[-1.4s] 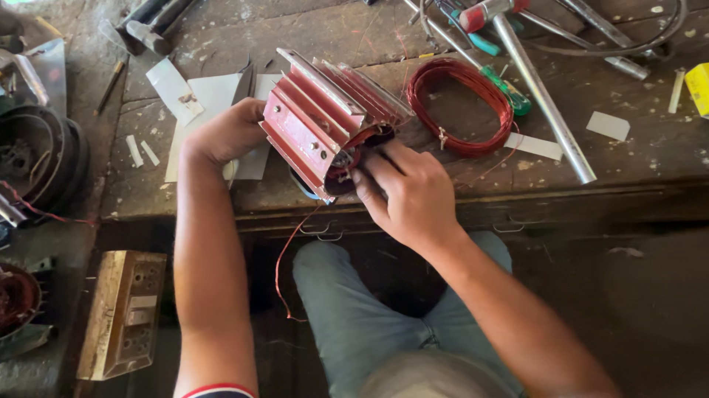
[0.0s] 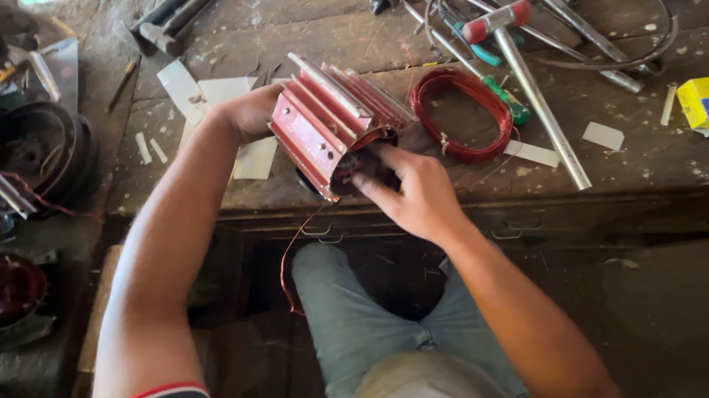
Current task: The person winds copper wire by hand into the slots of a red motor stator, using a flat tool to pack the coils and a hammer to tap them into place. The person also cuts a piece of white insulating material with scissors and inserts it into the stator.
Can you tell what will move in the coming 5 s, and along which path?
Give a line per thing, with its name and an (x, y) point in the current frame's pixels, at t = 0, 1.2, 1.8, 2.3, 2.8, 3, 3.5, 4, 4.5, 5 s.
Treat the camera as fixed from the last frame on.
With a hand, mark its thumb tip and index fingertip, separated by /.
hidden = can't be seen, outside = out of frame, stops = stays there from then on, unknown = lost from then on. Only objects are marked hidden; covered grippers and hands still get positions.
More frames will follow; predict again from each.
left hand: (312, 117)/(328, 103) (314, 124)/(334, 112) (313, 128)/(334, 110) (315, 112)/(319, 95) (316, 124)/(328, 112) (315, 122)/(329, 99) (316, 123)/(332, 107) (318, 104)/(328, 106) (306, 95)/(314, 90) (314, 126)/(329, 111)
right hand: (358, 180)/(367, 153) (342, 184)/(340, 180) (358, 179)/(350, 176) (358, 197)/(362, 164) (361, 191)/(365, 163) (365, 188)/(368, 168) (364, 186)/(369, 167) (369, 180)/(369, 167) (366, 174)/(367, 164) (366, 183)/(373, 164)

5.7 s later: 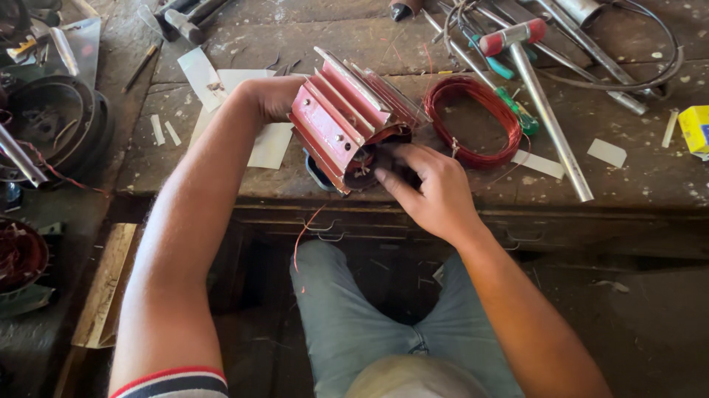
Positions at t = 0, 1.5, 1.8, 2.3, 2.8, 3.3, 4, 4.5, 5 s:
left hand: (330, 119)/(343, 114) (336, 118)/(354, 95) (337, 118)/(356, 95) (337, 120)/(357, 104) (338, 115)/(357, 96) (337, 120)/(358, 104) (336, 121)/(351, 109) (339, 111)/(356, 87) (322, 108)/(333, 94)
right hand: (379, 173)/(388, 152) (373, 190)/(376, 160) (374, 183)/(381, 160) (381, 178)/(385, 168) (363, 189)/(383, 170) (380, 181)/(385, 165) (387, 179)/(385, 167) (392, 174)/(385, 162) (384, 167)/(382, 157)

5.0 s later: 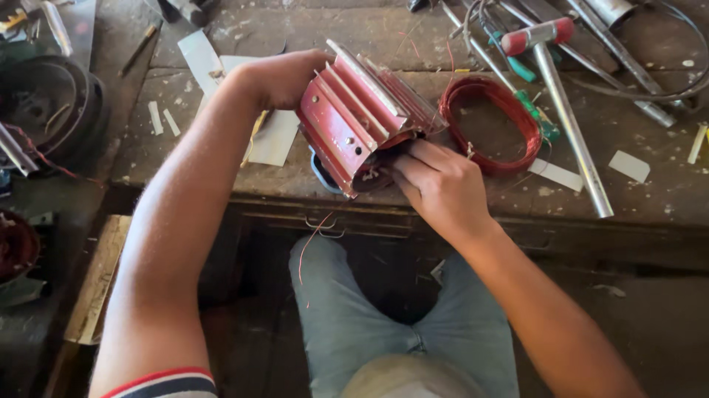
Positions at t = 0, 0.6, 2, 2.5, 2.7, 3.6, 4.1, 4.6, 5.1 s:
left hand: (330, 102)/(342, 88) (322, 96)/(331, 75) (337, 115)/(354, 88) (334, 121)/(352, 106) (335, 123)/(355, 103) (334, 119)/(349, 104) (339, 109)/(355, 96) (337, 117)/(353, 107) (334, 105)/(345, 100)
right hand: (395, 171)/(394, 161) (390, 193)/(397, 165) (396, 195)/(401, 165) (385, 193)/(401, 163) (391, 184)/(406, 158) (385, 210)/(385, 158) (383, 188)/(393, 163) (398, 187)/(397, 173) (400, 182)/(393, 165)

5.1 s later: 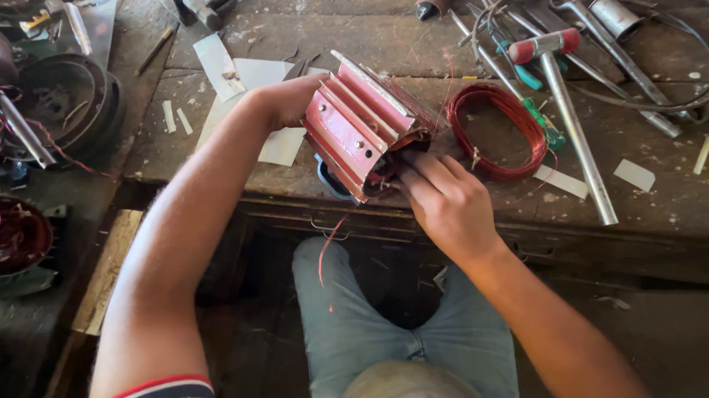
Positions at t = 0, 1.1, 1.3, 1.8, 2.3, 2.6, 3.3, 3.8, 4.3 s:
left hand: (344, 110)/(355, 105) (340, 103)/(353, 105) (341, 116)/(356, 106) (338, 122)/(352, 111) (341, 113)/(354, 99) (341, 122)/(358, 106) (348, 108)/(358, 86) (339, 118)/(355, 101) (334, 118)/(349, 110)
right hand: (406, 186)/(400, 168) (391, 200)/(406, 166) (396, 201)/(387, 168) (393, 198)/(386, 169) (395, 198)/(398, 166) (399, 193)/(396, 172) (405, 189)/(398, 171) (393, 199)/(385, 174) (503, 155)/(503, 152)

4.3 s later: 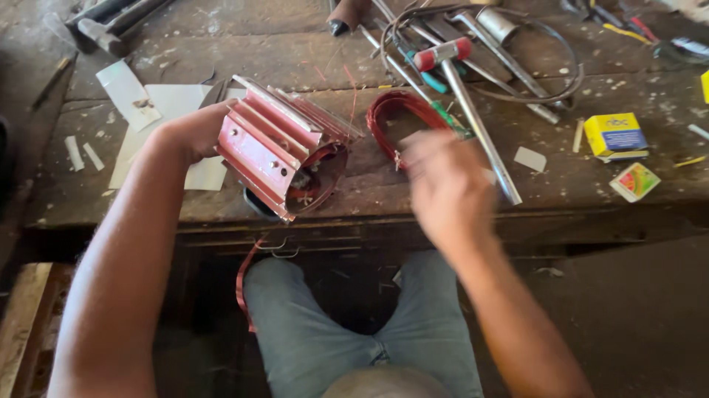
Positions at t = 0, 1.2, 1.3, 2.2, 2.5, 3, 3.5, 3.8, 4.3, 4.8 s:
green-handled screwdriver: (445, 114) (443, 239) (437, 235) (402, 267) (414, 271) (401, 244) (400, 244) (396, 221) (427, 271) (551, 142)
left hand: (259, 137)/(274, 128) (261, 143)/(272, 141) (262, 142)/(272, 141) (264, 147)/(275, 139) (261, 154)/(274, 141) (264, 155)/(277, 137) (266, 152)/(278, 141) stops
right hand: (412, 156)/(411, 153) (561, 347)/(543, 328) (567, 327)/(519, 299) (455, 340)/(488, 323) (493, 379)/(483, 363) (535, 349)/(470, 293) (525, 366)/(470, 307) (551, 341)/(470, 264) (503, 360)/(506, 352) (565, 203)/(554, 197)

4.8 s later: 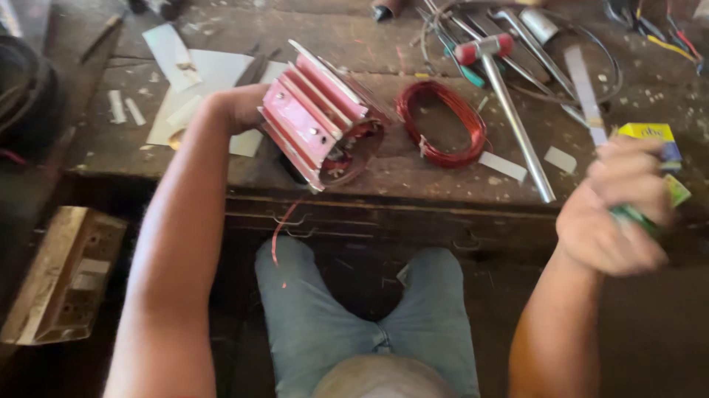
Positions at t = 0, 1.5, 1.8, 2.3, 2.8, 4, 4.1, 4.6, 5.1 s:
green-handled screwdriver: (599, 138) (495, 93) stops
brass-handled scissors: (248, 75) (254, 215) (265, 237) (260, 248) (219, 188) (221, 87) stops
white insulation strip: (184, 109) (164, 170) (175, 171) (221, 185) (185, 138) (371, 263) (371, 249) (366, 189) (365, 198)
left hand: (307, 119)/(321, 109) (139, 189)/(134, 179) (166, 191)/(154, 184) (212, 212)/(200, 188) (177, 160)/(176, 143) (360, 252)/(364, 242) (358, 250)/(362, 239) (302, 101)/(311, 89) (294, 109)/(302, 99)
right hand: (611, 194)/(596, 190) (248, 248)/(254, 262) (259, 289)/(265, 285) (257, 303)/(272, 291) (223, 231)/(242, 245) (378, 263)/(382, 253) (383, 257)/(382, 239) (356, 184)/(346, 154) (371, 174)/(360, 161)

